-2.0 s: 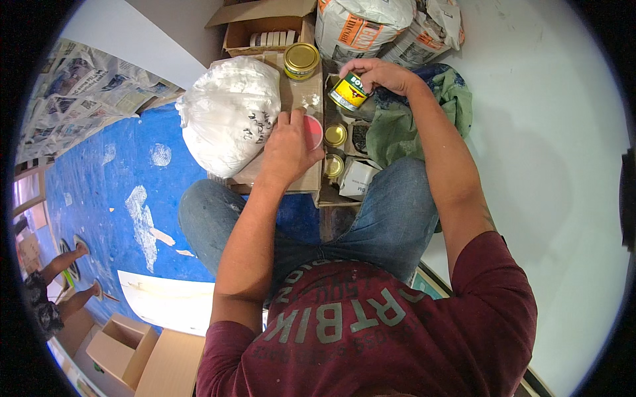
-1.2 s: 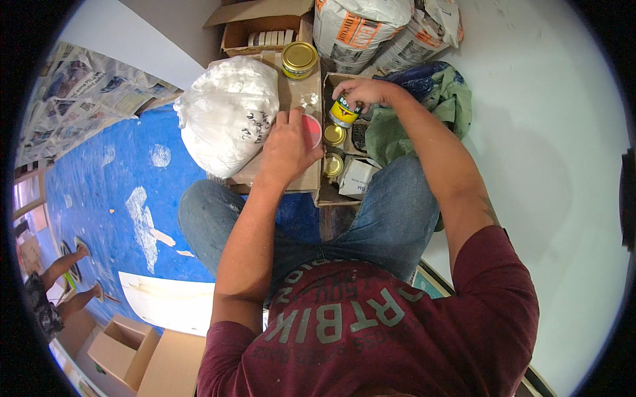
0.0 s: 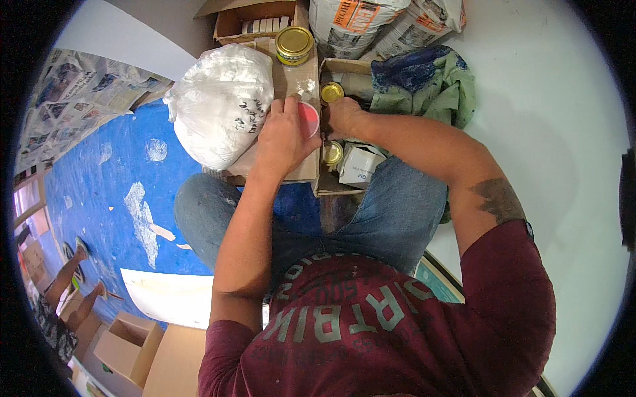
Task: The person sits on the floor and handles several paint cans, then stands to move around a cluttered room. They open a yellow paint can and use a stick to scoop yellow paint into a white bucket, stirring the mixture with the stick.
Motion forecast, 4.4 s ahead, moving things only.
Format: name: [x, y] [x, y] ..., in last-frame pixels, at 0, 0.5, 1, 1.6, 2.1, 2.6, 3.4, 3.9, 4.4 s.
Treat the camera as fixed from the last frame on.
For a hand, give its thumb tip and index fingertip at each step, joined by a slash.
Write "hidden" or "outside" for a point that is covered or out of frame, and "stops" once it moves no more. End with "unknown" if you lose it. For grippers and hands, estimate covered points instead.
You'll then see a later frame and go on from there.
small yellow and green paint can: [330, 123] [341, 101] [344, 99] [346, 99] [345, 102] [336, 125] stops
larger yellow and green paint can with gold lid: [294, 46] [294, 46] [294, 46] [294, 46] [294, 46] [294, 46] [294, 46] [294, 46] [315, 56]
plastic cup of pink liquid: [306, 119] [307, 120] [306, 120] [307, 119] [308, 119] [309, 119] [306, 123] [312, 111] [315, 109]
green cloth with blue stains: [425, 87] [425, 87] [425, 87] [425, 87] [425, 87] [425, 87] [467, 126] [453, 99] [453, 99]
right hand: [335, 135]/[340, 122] [354, 98]/[355, 94] [353, 90]/[355, 93] [356, 90]/[353, 89] [353, 95]/[354, 95] [360, 120]/[369, 111] [450, 153]/[449, 153] [291, 66]/[285, 24] [317, 73]/[307, 34]

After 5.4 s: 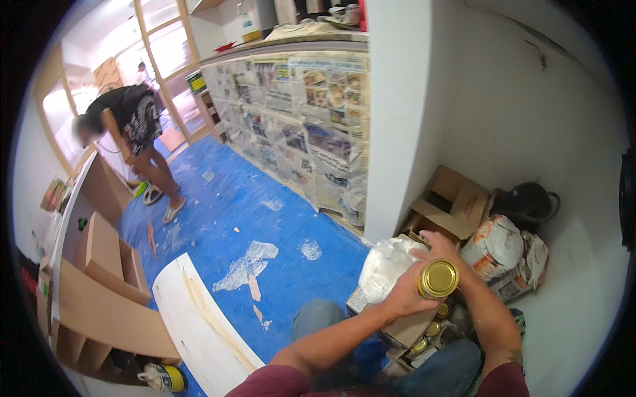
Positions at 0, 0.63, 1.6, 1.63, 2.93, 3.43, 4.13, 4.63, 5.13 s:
larger yellow and green paint can with gold lid: [437, 280] [375, 285] [88, 308] [82, 294] [135, 97] [171, 63] [164, 76] [166, 72] [181, 72]
plastic cup of pink liquid: hidden hidden hidden hidden [142, 109] [177, 73] [170, 84] [171, 79] [183, 80]
white plastic bag of powder: [390, 268] [395, 273] [251, 236] [243, 226] [184, 69] [197, 40] [192, 30] [211, 49] [229, 72]
left hand: [440, 301]/[438, 266] [391, 307]/[361, 283] [104, 312]/[102, 310] [98, 298]/[96, 297] [142, 103]/[142, 102] [177, 68]/[176, 69] [169, 80]/[168, 82] [171, 76]/[169, 77] [183, 76]/[183, 78]
right hand: [417, 251]/[424, 232] [420, 273]/[422, 270] [273, 216]/[289, 215] [263, 206]/[279, 204] [186, 55]/[192, 58] [198, 31]/[200, 32] [196, 16]/[199, 17] [211, 39]/[213, 41] [230, 64]/[233, 67]

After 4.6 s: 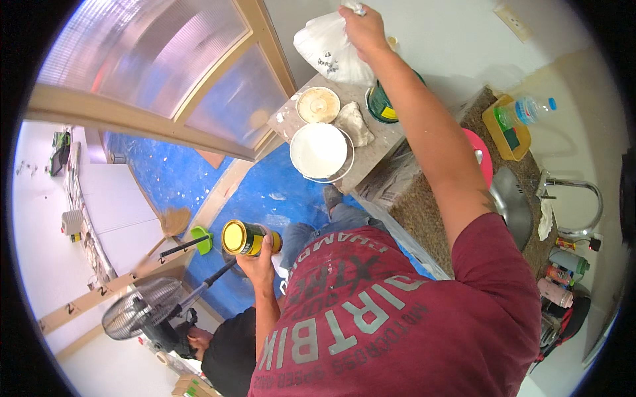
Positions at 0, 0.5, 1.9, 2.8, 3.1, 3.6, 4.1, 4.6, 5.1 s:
larger yellow and green paint can with gold lid: [243, 238] [238, 142] [309, 101] [310, 101] [310, 101] [310, 101] [310, 101] [310, 101] hidden
plastic cup of pink liquid: [272, 242] [259, 167] hidden [314, 112] [314, 112] [314, 112] [314, 112] [314, 112] hidden
white plastic bag of powder: [333, 48] [342, 74] [345, 76] [345, 76] [345, 76] [345, 76] [345, 76] [345, 76] hidden
left hand: [267, 238]/[254, 230] [258, 160]/[251, 153] [320, 117]/[314, 103] [278, 224]/[280, 217] [278, 197]/[280, 197] [239, 203]/[235, 207] [232, 219]/[243, 227] [199, 212]/[203, 219] [169, 194]/[177, 196]
right hand: [339, 10]/[341, 15] [354, 65]/[359, 72] [362, 182]/[358, 189] [328, 241]/[326, 245] [332, 239]/[326, 242] [348, 233]/[345, 236] [306, 190]/[311, 194] [263, 159]/[269, 162] [216, 155]/[223, 157]

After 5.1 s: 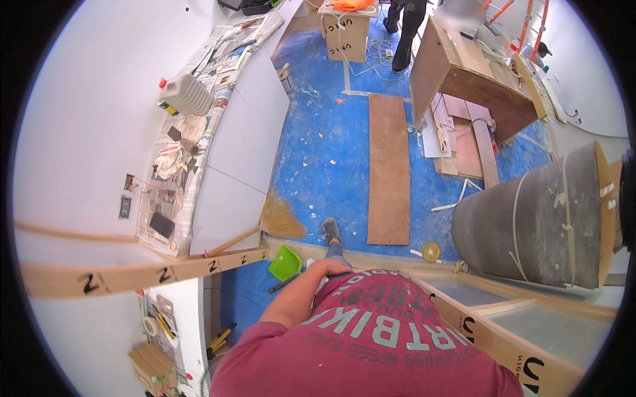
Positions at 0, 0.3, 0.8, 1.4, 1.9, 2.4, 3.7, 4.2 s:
wooden stirring stick: [283, 71] [283, 71] [283, 71] [283, 71] [281, 71] [313, 46] [380, 93] [381, 89]
left hand: [354, 274]/[350, 272] [322, 215]/[319, 214] [251, 66]/[247, 57] [237, 72]/[232, 59] [239, 72]/[234, 60] [246, 62]/[238, 57] [312, 60]/[310, 60] [382, 69]/[386, 77]
right hand: [418, 295]/[415, 296] [401, 255]/[400, 255] [373, 148]/[372, 154] [279, 88]/[281, 94] [276, 83]/[277, 87] [318, 58]/[325, 58] [367, 123]/[376, 126] [356, 94]/[367, 102]

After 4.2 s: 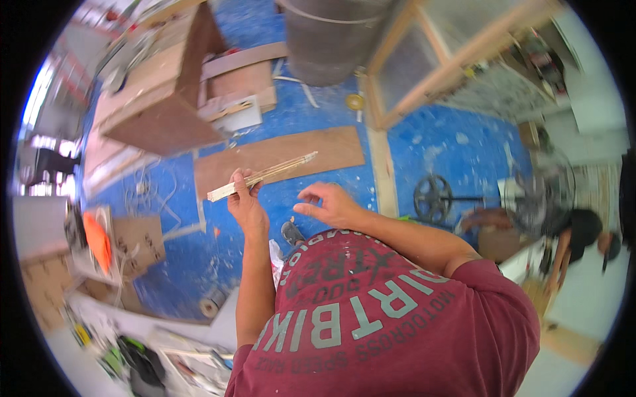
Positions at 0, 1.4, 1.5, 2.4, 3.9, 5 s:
wooden stirring stick: [262, 176] [508, 129] [511, 122] [498, 82] [485, 59] [485, 56]
left hand: [240, 177]/[246, 170] [473, 105]/[470, 107] [477, 97]/[473, 100] [480, 86]/[480, 89] [478, 75]/[459, 64] [452, 56]/[443, 45]
right hand: [301, 205]/[300, 189] [504, 116]/[498, 117] [507, 109]/[501, 110] [494, 81]/[489, 83] [481, 63]/[477, 62] [481, 60]/[479, 60]

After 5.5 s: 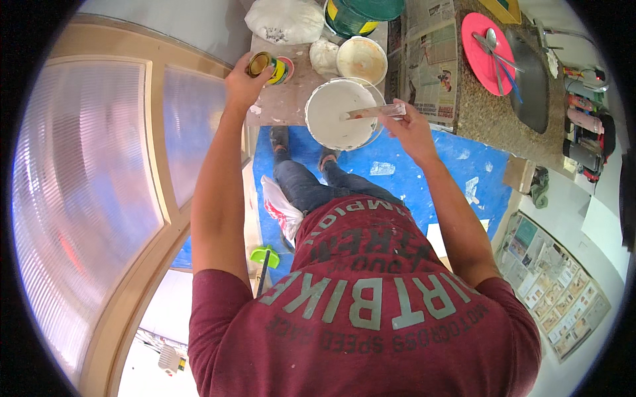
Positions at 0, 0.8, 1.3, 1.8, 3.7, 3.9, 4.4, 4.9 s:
larger yellow and green paint can with gold lid: [265, 68] [222, 105] [351, 53] [531, 199] [469, 324] [458, 332] [422, 339] [349, 392]
left hand: [269, 68]/[256, 55] [192, 106]/[224, 66] [347, 85]/[356, 45] [521, 219]/[528, 177] [465, 335]/[457, 338] [459, 342]/[446, 346] [425, 339]/[406, 344] [362, 389]/[338, 394]
right hand: [384, 120]/[391, 106] [357, 170]/[357, 164] [409, 211]/[418, 185] [465, 255]/[463, 239] [448, 325]/[441, 319] [433, 321]/[427, 315] [371, 272]/[366, 268] [298, 257]/[292, 256]

